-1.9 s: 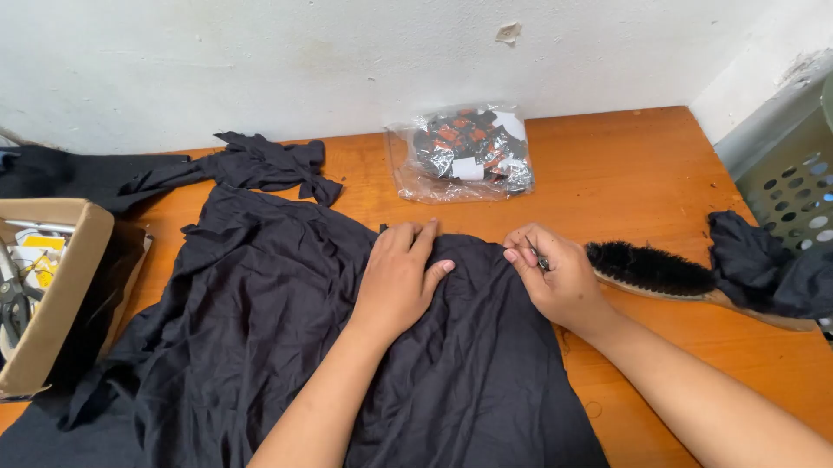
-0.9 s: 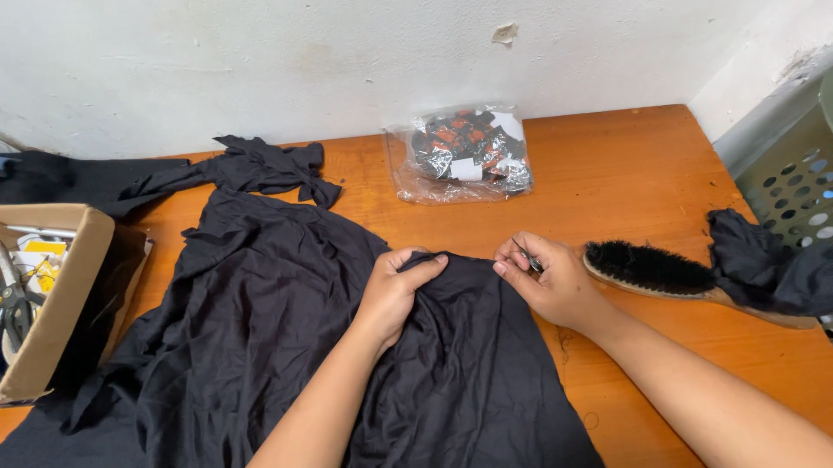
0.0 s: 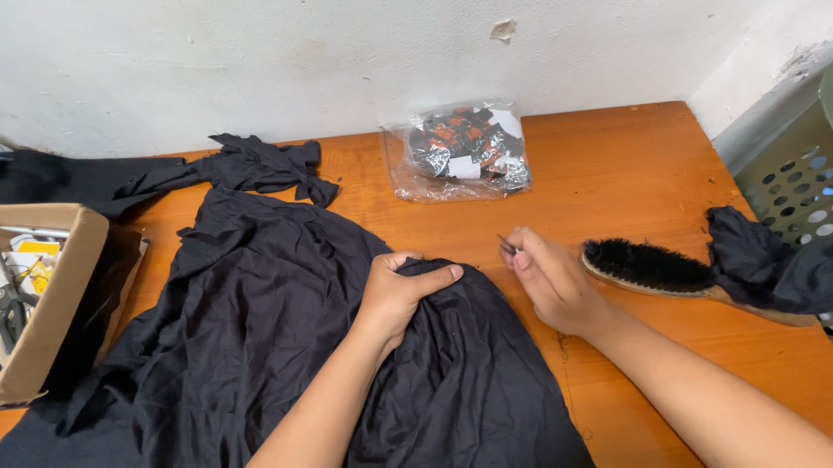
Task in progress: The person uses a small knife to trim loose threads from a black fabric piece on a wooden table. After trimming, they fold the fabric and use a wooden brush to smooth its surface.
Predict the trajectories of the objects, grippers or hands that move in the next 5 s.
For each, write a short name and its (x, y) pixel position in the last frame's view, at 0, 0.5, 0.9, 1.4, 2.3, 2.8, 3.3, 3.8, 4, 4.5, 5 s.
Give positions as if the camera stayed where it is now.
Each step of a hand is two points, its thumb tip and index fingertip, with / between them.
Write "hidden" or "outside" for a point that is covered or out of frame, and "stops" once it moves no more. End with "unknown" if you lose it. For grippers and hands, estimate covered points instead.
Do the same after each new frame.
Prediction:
small metal thread snips: (518, 255) (501, 275) stops
right hand: (522, 247)/(507, 267) (483, 279)/(480, 263) (480, 280)/(475, 264) (482, 281)/(472, 266) (489, 276)/(477, 262) (489, 274)/(477, 261) (492, 275)/(478, 262) (491, 273)/(478, 258) (492, 277)/(478, 262) stops

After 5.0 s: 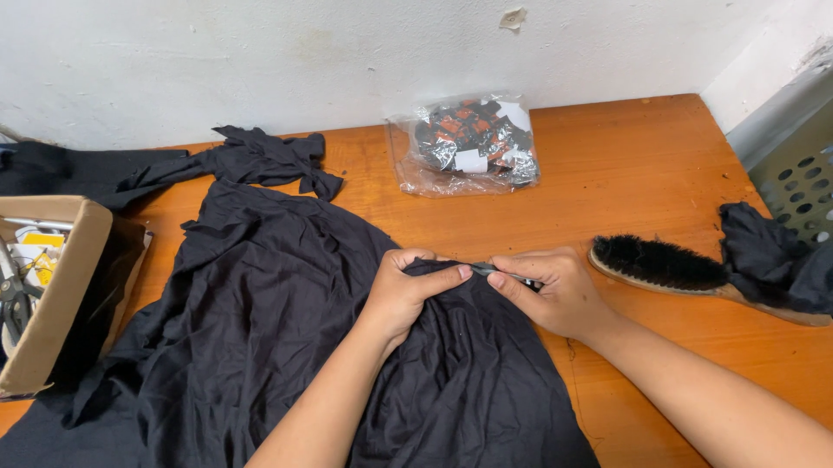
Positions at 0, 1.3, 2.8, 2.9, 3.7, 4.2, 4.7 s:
left hand: (476, 274)/(435, 291) (482, 280)/(440, 295) (482, 283)/(451, 295) (483, 285)/(450, 296) (490, 284)/(456, 294) (470, 248)/(468, 262) (459, 255)/(464, 259)
right hand: (496, 276)/(483, 260) (493, 279)/(479, 265) (495, 282)/(483, 270) (495, 283)/(483, 270) (486, 286)/(488, 265) (497, 269)/(494, 274) (495, 272)/(493, 270)

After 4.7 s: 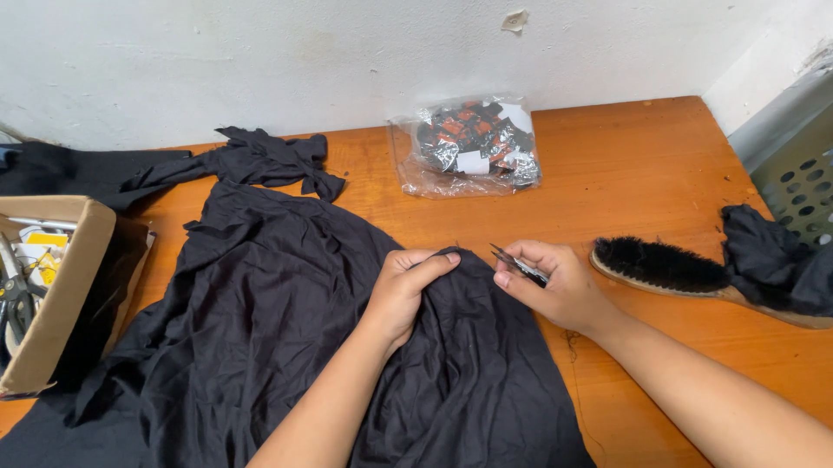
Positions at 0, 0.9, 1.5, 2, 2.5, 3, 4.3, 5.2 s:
small metal thread snips: (522, 266) (506, 271) (506, 272) (506, 272) (506, 274) (506, 280) stops
left hand: (459, 257)/(465, 261) (468, 265)/(471, 263) (469, 267)/(473, 265) (468, 268)/(472, 266) (481, 281)/(486, 277) (478, 277)/(483, 273) (481, 286)/(484, 282) (482, 288)/(484, 285)
right hand: (496, 274)/(494, 272) (505, 263)/(499, 294) (504, 260)/(509, 298) (505, 259)/(510, 298) (509, 264)/(500, 297) (504, 270)/(496, 299) (504, 266)/(509, 304) (502, 267)/(505, 305)

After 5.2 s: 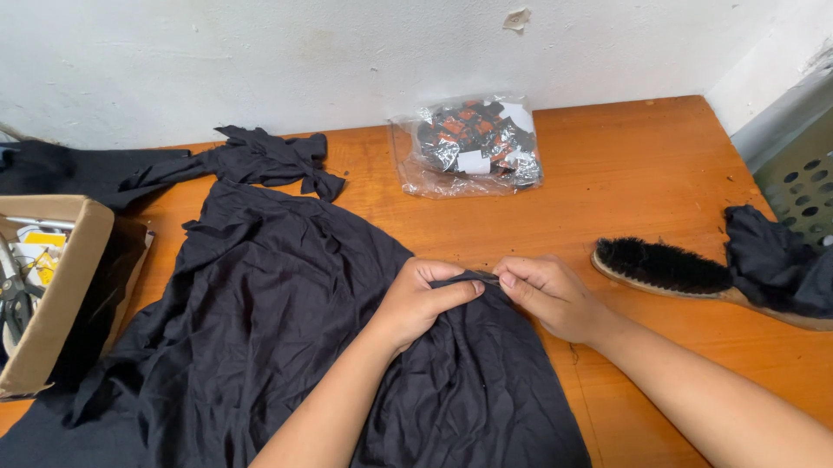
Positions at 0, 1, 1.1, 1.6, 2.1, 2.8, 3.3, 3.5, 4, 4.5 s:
left hand: (483, 288)/(485, 284) (488, 283)/(491, 278) (488, 284)/(490, 279) (489, 283)/(489, 280) (490, 279)/(490, 278) (475, 280)/(465, 258) (477, 280)/(459, 256) (475, 280)/(454, 260) stops
right hand: (503, 267)/(506, 305) (506, 264)/(509, 296) (501, 267)/(511, 303) (502, 266)/(514, 304) (507, 259)/(514, 296) (493, 281)/(499, 292) (493, 285)/(498, 294) (509, 262)/(496, 291) (506, 259)/(487, 293) (502, 260)/(494, 297)

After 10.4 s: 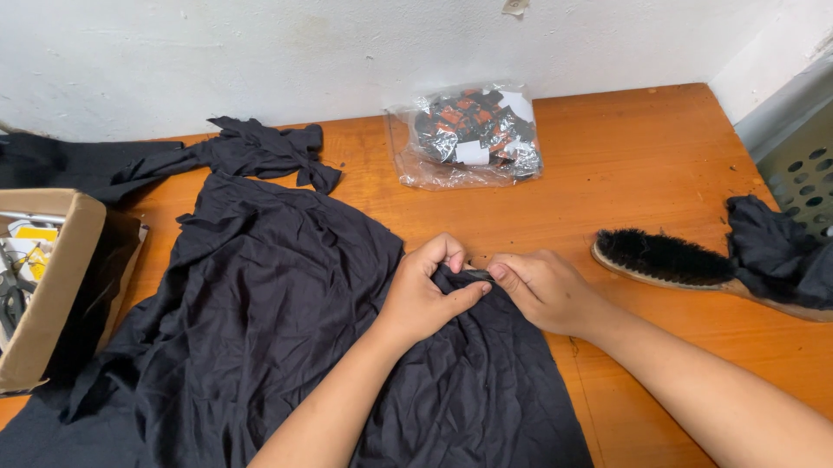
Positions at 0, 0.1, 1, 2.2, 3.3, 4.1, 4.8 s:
large black fabric piece: (342, 339) (342, 340) (343, 339) (291, 373) (299, 395) outside outside
small metal thread snips: (496, 276) (495, 276) hidden (461, 356) (504, 281) (523, 386) (523, 386)
left hand: (483, 287)/(452, 275) (482, 286)/(453, 274) (488, 285)/(450, 268) (316, 194)/(291, 202) (474, 310)/(445, 252) outside outside
right hand: (498, 262)/(476, 271) (497, 262)/(478, 276) (500, 256)/(489, 274) (456, 374)/(477, 341) (497, 257)/(522, 236) unknown

